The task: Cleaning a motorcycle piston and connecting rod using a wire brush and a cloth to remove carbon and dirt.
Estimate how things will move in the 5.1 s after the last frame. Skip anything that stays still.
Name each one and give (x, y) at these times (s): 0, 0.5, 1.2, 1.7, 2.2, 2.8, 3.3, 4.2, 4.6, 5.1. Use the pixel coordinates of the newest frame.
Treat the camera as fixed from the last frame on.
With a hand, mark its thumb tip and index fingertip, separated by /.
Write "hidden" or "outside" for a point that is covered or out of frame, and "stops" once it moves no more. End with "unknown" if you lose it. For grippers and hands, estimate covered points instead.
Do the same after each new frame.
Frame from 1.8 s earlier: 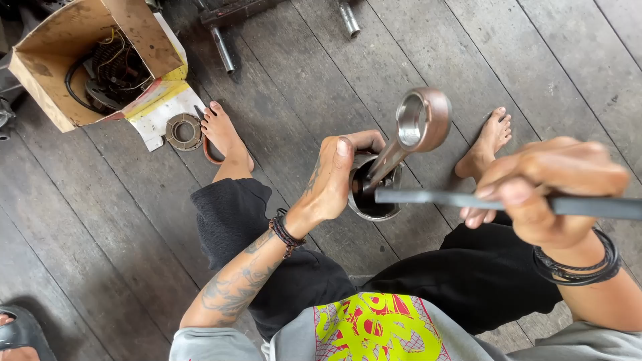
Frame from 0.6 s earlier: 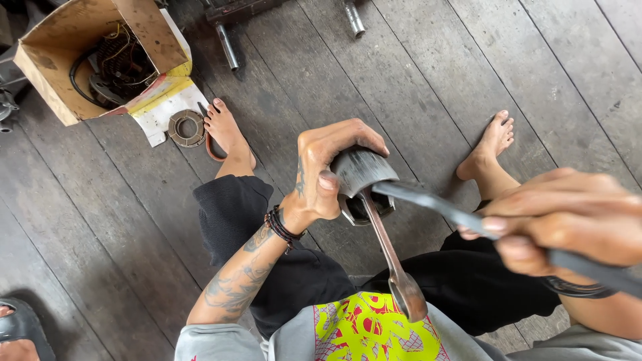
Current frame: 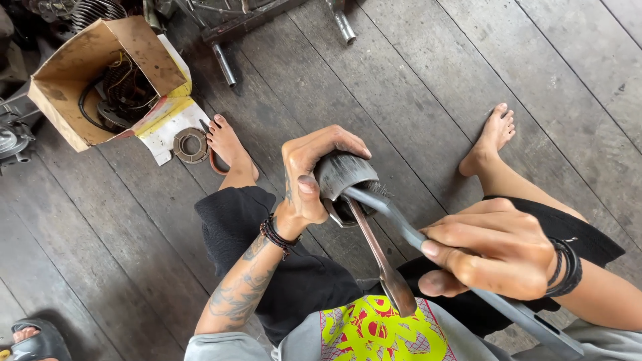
metal piston with connecting rod: (348, 187) (344, 185) (338, 183) (341, 182) (348, 181) (341, 179) stops
black-handled wire brush: (446, 263) (451, 264) (437, 265) (442, 261) (442, 272) (491, 207) (487, 195) (496, 191) (483, 196) (487, 213)
left hand: (302, 185)/(362, 163) (295, 184)/(359, 159) (290, 180)/(354, 155) (296, 178)/(355, 155) (317, 189)/(358, 155) (295, 170)/(354, 154) (276, 151)/(359, 156) (267, 143)/(356, 154) (275, 132)/(361, 156) (274, 127)/(358, 156)
right hand: (424, 285)/(445, 252) (426, 328)/(456, 259) (406, 281)/(440, 269) (418, 269)/(458, 272) (416, 271)/(472, 280) (472, 238)/(484, 208) (460, 198)/(490, 200) (484, 201)/(502, 199) (463, 209)/(474, 203) (471, 231)/(476, 213)

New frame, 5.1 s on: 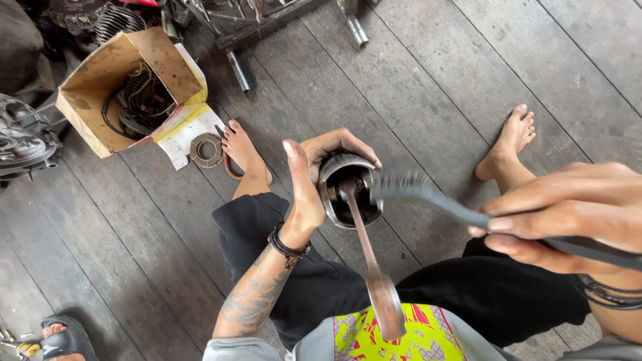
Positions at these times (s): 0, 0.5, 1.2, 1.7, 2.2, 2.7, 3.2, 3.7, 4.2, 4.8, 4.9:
metal piston with connecting rod: (350, 191) (354, 190) (347, 193) (347, 163) (353, 155) (338, 147) (346, 174) (343, 170) (371, 152) (391, 120) (394, 128)
black-handled wire brush: (507, 228) (496, 240) (504, 210) (538, 150) (557, 155) (524, 81) (446, 168) (448, 178) (412, 132) (451, 55) (448, 58)
left hand: (288, 143)/(372, 168) (299, 154)/(373, 166) (293, 130)/(378, 175) (311, 122)/(372, 153) (394, 176)/(352, 118) (376, 158)/(301, 102) (327, 141)/(340, 89) (308, 131)/(329, 86) (334, 124)/(389, 130) (381, 180)/(344, 106) (401, 182)/(346, 87)
right hand: (490, 246)/(495, 228) (488, 260)/(492, 235) (489, 217)/(500, 213) (566, 159)/(508, 159) (629, 282)/(543, 164) (524, 133)/(527, 111) (436, 179)/(426, 167) (441, 214)/(439, 171) (378, 193)/(387, 108) (400, 100)/(391, 73) (401, 101)/(387, 76)

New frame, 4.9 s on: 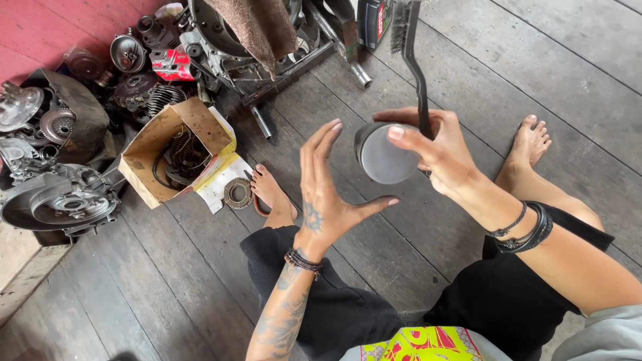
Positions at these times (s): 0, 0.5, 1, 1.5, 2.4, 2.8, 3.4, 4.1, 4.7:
metal piston with connecting rod: (387, 151) (359, 169) (342, 150) (321, 161) (343, 163) (342, 168) (347, 170) (354, 171) (361, 177)
black-handled wire brush: (421, 90) (412, 103) (414, 142) (389, 149) (409, 169) (405, 182) (406, 193) (421, 166) (437, 160)
left hand: (400, 197)/(339, 124) (394, 200)/(353, 139) (369, 162)/(340, 124) (342, 168)/(319, 135) (365, 171)/(345, 135) (367, 170)/(336, 136) (366, 188)/(343, 143) (371, 164)/(349, 145) (382, 177)/(361, 149)
right hand: (387, 129)/(376, 110) (426, 113)/(397, 104) (422, 148)/(422, 141) (384, 155)/(388, 144) (401, 174)/(406, 161) (392, 188)/(394, 172) (405, 197)/(407, 185) (419, 170)/(424, 161) (440, 168)/(444, 158)

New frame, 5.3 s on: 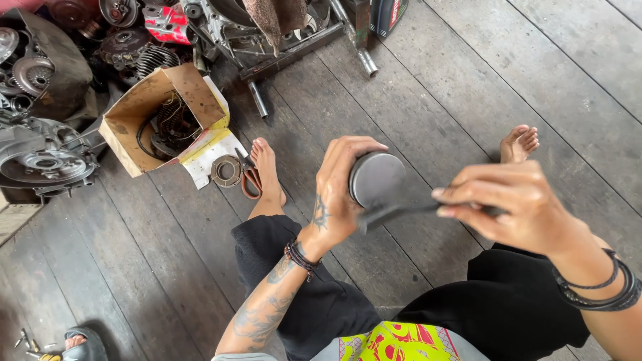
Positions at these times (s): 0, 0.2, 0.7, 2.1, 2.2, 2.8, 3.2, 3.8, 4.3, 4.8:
metal piston with connecting rod: (377, 180) (372, 175) (362, 171) (348, 162) (355, 151) (377, 169) (368, 164) (368, 154) stops
black-handled wire brush: (436, 208) (451, 171) (453, 172) (468, 140) (468, 138) (454, 153) (457, 140) (454, 147) (442, 170) (418, 187)
left hand: (407, 204)/(383, 152) (397, 187)/(377, 148) (386, 188)/(368, 145) (305, 128)/(375, 140) (339, 142)/(370, 131) (379, 176)/(390, 144) (376, 176)/(371, 127) (389, 173)/(351, 122) (389, 177)/(346, 135) (379, 160)/(338, 114)
right hand: (439, 212)/(444, 204) (455, 180)/(455, 172) (461, 173)/(467, 167) (471, 144)/(475, 135) (472, 142)/(476, 133) (455, 155)/(461, 152) (456, 150)/(462, 143) (456, 154)/(458, 144) (441, 173)/(447, 169) (415, 192)/(416, 186)

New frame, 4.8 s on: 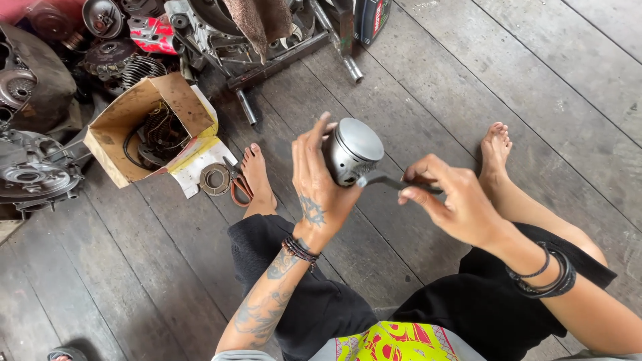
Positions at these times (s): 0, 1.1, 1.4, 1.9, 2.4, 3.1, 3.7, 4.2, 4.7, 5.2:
metal piston with connecting rod: (352, 153) (354, 164) (361, 170) (346, 176) (354, 166) (342, 171) (350, 178) (359, 172) (356, 169) (350, 171)
black-handled wire brush: (406, 186) (426, 178) (433, 175) (445, 146) (451, 146) (442, 152) (442, 161) (432, 167) (424, 172) (451, 157)
left hand: (367, 160)/(327, 116) (371, 189)/(348, 126) (379, 198)/(371, 139) (362, 200)/(364, 148) (323, 149)/(368, 145) (329, 171)/(365, 138) (345, 188)/(373, 152) (369, 185)/(372, 147) (369, 183)/(362, 143) (356, 185)/(361, 145)
right hand: (403, 190)/(403, 184) (422, 182)/(415, 177) (431, 180)/(414, 171) (448, 152)/(436, 140) (448, 151)/(436, 138) (431, 162)/(421, 149) (438, 165)/(426, 153) (430, 171)/(418, 159) (424, 175)/(415, 164) (446, 162)/(439, 149)

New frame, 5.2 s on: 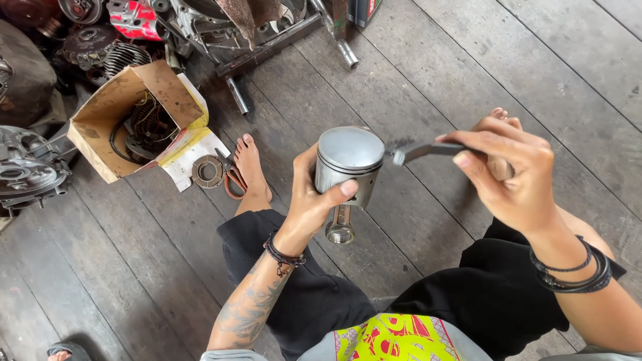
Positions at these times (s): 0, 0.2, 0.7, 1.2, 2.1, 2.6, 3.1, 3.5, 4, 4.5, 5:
metal piston with connecting rod: (349, 166) (352, 162) (336, 161) (333, 172) (355, 175) (345, 178) (358, 179) (341, 181) (333, 173) (327, 175) (335, 177)
black-handled wire brush: (456, 149) (435, 162) (457, 135) (446, 153) (432, 165) (444, 165) (444, 169) (472, 144) (407, 208) (415, 199) (436, 173)
left hand: (355, 182)/(360, 137) (369, 176)/(361, 135) (336, 176)/(346, 129) (298, 162)/(364, 132) (355, 181)/(384, 136) (341, 182)/(370, 149) (358, 185)/(379, 151) (330, 188)/(373, 146) (295, 154)/(363, 134) (285, 142)/(364, 142) (293, 154)/(369, 139)
right hand: (452, 156)/(443, 141) (432, 167)/(426, 153) (451, 141)/(450, 125) (443, 152)/(433, 143) (429, 168)/(419, 155) (446, 165)/(439, 156) (446, 170)/(438, 158) (473, 146)/(468, 140) (405, 215)/(402, 204) (408, 205)/(405, 195) (431, 179)/(433, 168)

